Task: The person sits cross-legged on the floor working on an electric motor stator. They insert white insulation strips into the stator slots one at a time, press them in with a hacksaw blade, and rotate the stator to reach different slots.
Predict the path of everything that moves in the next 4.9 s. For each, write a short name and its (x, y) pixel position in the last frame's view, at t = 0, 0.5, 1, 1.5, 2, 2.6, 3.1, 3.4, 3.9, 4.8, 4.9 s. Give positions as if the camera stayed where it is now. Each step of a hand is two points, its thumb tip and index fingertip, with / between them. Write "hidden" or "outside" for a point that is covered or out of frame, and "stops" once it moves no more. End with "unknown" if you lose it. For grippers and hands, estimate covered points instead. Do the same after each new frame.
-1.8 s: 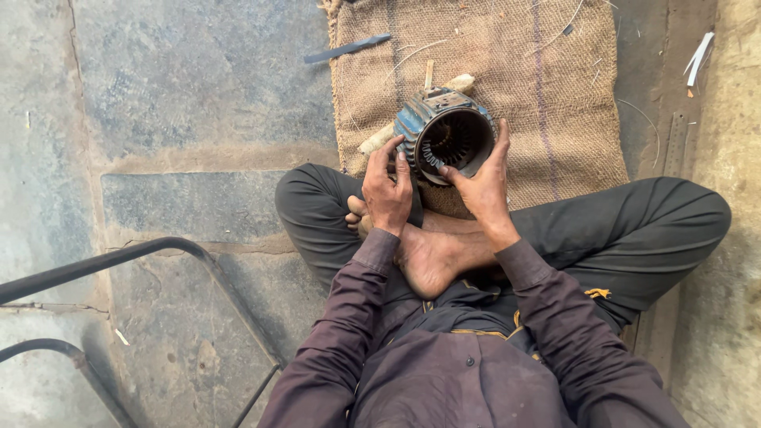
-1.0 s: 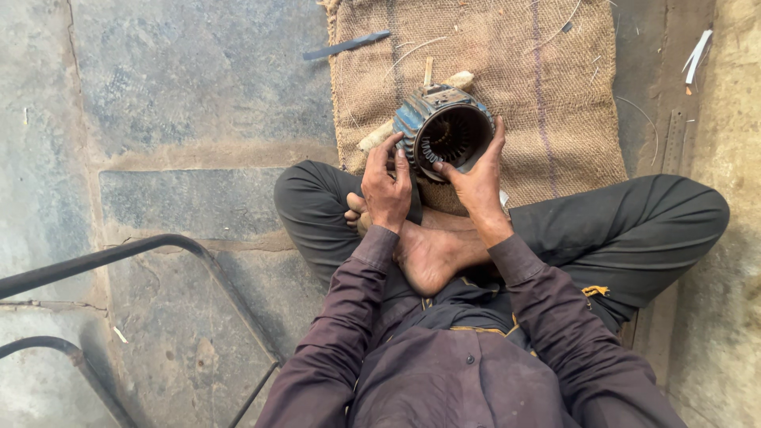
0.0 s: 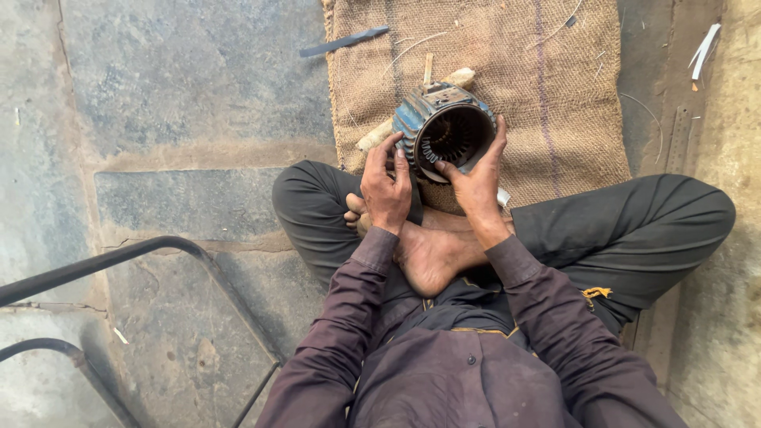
blue finned motor stator: (446, 131) (446, 129) (449, 123) (449, 135) (455, 158) (455, 162) (456, 155) (444, 142) (440, 132) stops
white insulation strip: hidden hidden (470, 198) (470, 198) (470, 198) (470, 198) (470, 198) (470, 198) (477, 182) (485, 210) (486, 213)
left hand: (400, 149)/(398, 132) (377, 130)/(371, 114) (388, 121)/(387, 109) (394, 122)/(394, 110) (410, 113)/(423, 121) (413, 110)/(429, 116) (430, 155)/(411, 120) (414, 137)/(404, 113) (410, 131)/(399, 110) (460, 204)/(452, 205) (460, 204)/(452, 204)
right hand: (432, 161)/(503, 108) (470, 174)/(490, 150) (423, 165)/(434, 144) (418, 87)/(420, 103) (445, 130)/(430, 124) (444, 134)/(430, 127) (441, 119)/(424, 114) (441, 84)/(434, 81) (467, 182)/(495, 146) (488, 203)/(490, 184) (492, 207)/(494, 187)

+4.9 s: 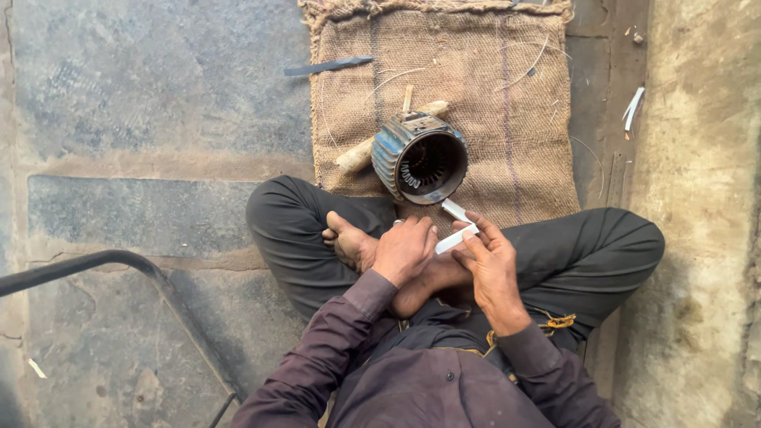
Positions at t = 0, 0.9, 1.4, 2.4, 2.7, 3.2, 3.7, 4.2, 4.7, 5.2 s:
white insulation strip: (455, 239) (452, 190) (442, 189) (443, 215) (439, 201) (456, 195) (441, 190) (437, 187) (429, 187) (421, 188)
left hand: (437, 230)/(429, 229) (450, 248)/(445, 233) (431, 232)/(429, 224) (423, 221)/(422, 215) (420, 209)/(422, 196) (401, 200)/(406, 191) (391, 200)/(396, 190) (387, 197)/(393, 188) (384, 196)/(388, 186) (381, 196)/(386, 186)
right hand: (466, 234)/(467, 215) (444, 188)/(445, 179) (427, 188)/(433, 173) (434, 225)/(434, 216) (440, 200)/(438, 196) (453, 189)/(455, 187) (426, 188)/(432, 184) (425, 184)/(434, 182) (425, 180)/(434, 180) (415, 186)/(423, 184)

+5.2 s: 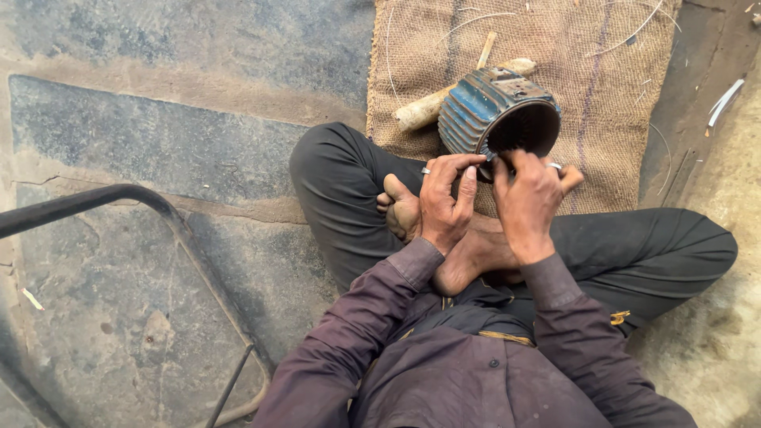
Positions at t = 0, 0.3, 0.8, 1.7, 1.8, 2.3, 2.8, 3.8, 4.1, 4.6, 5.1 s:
left hand: (473, 169)/(480, 158) (474, 172)/(481, 159) (476, 173)/(482, 159) (478, 172)/(485, 160) (480, 172)/(486, 160) (473, 187)/(475, 178) (485, 181)/(480, 185) (487, 175)/(488, 177) stops
right hand: (497, 159)/(506, 158) (501, 158)/(504, 153) (513, 141)/(522, 129) (532, 185)/(540, 170) (528, 188)/(539, 174) (560, 177)/(557, 184) (529, 178)/(548, 166) (504, 162)/(581, 118) (507, 161)/(584, 115) (502, 157)/(579, 115) (503, 162)/(577, 113)

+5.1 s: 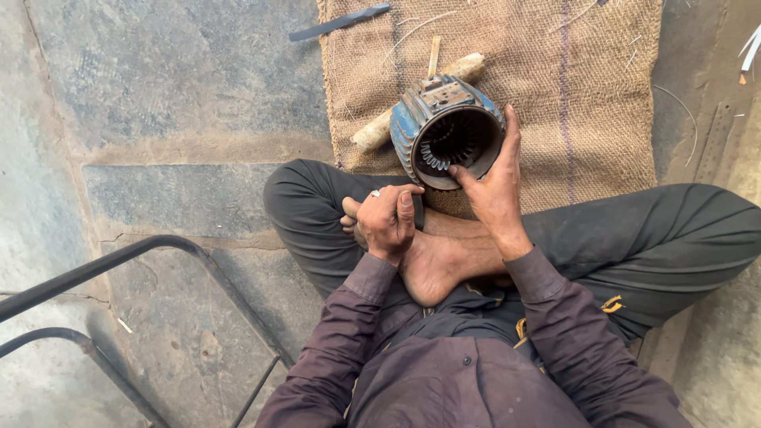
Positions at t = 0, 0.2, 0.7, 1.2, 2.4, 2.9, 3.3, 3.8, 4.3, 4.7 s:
white insulation strip: hidden hidden (486, 186) (485, 183) (457, 215) (468, 183) (467, 177) (464, 177) (461, 177) (458, 183)
left hand: (407, 190)/(417, 190) (407, 191)/(418, 191) (408, 193)/(418, 192) (407, 197)/(416, 196) (440, 223)/(443, 209) (431, 209)/(427, 195) (425, 205)/(423, 191) stops
right hand: (451, 169)/(512, 107) (447, 167)/(511, 107) (491, 187)/(499, 174) (475, 190)/(496, 167) (463, 217)/(461, 202) (452, 172)/(457, 165) (451, 165)/(459, 164) (450, 164)/(459, 164) (449, 165)/(458, 166) (445, 173)/(451, 167)

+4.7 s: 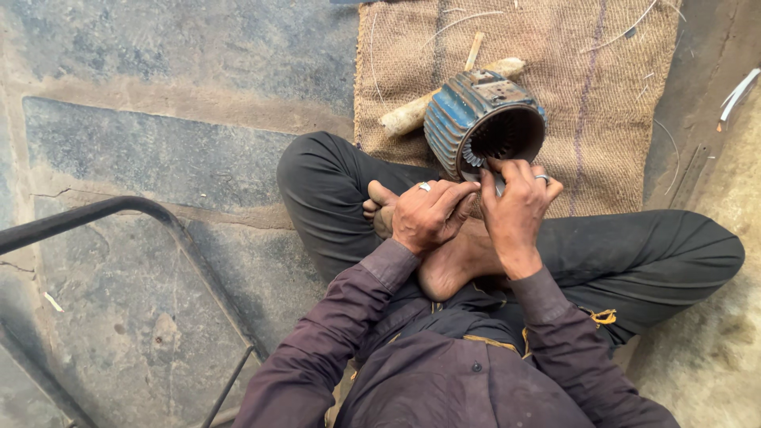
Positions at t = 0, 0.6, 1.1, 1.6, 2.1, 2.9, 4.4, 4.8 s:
white insulation strip: (497, 182) (500, 175) (505, 173) (535, 249) (532, 255) (556, 296) (527, 258) (521, 255)
left hand: (474, 197)/(474, 184) (475, 196)/(475, 183) (475, 198)/(476, 182) (500, 254)/(512, 237) (494, 257)/(497, 246) (528, 302)/(522, 287) (503, 262)/(504, 236) (496, 259)/(496, 241)
right hand: (485, 170)/(492, 165) (488, 160)/(505, 149) (504, 177)/(521, 177) (520, 262)/(563, 246) (563, 287)/(587, 264) (568, 282)/(561, 270) (517, 267)/(515, 241) (508, 262)/(508, 237)

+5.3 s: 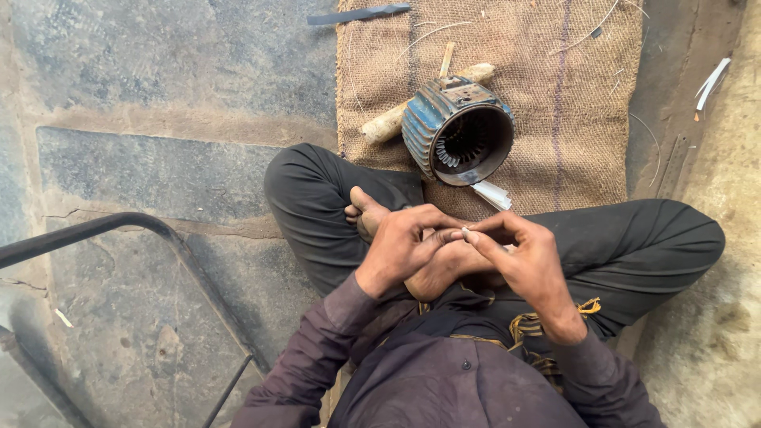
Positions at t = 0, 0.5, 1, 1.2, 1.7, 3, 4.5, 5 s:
white insulation strip: (485, 240) (484, 176) (477, 168) (476, 168) (475, 169) (467, 164) stops
left hand: (457, 236)/(460, 224) (388, 132)/(391, 123) (385, 131)/(389, 120) (384, 130)/(387, 120) (383, 131)/(386, 118) (383, 131)/(386, 118) (392, 132)/(396, 122) (395, 132)/(397, 121)
right hand: (473, 237)/(473, 228) (466, 167)/(474, 161) (463, 159)/(471, 158) (463, 159)/(472, 161) (464, 158)/(473, 159) (453, 158)/(463, 146) (467, 176)/(473, 168) (471, 169)/(515, 127)

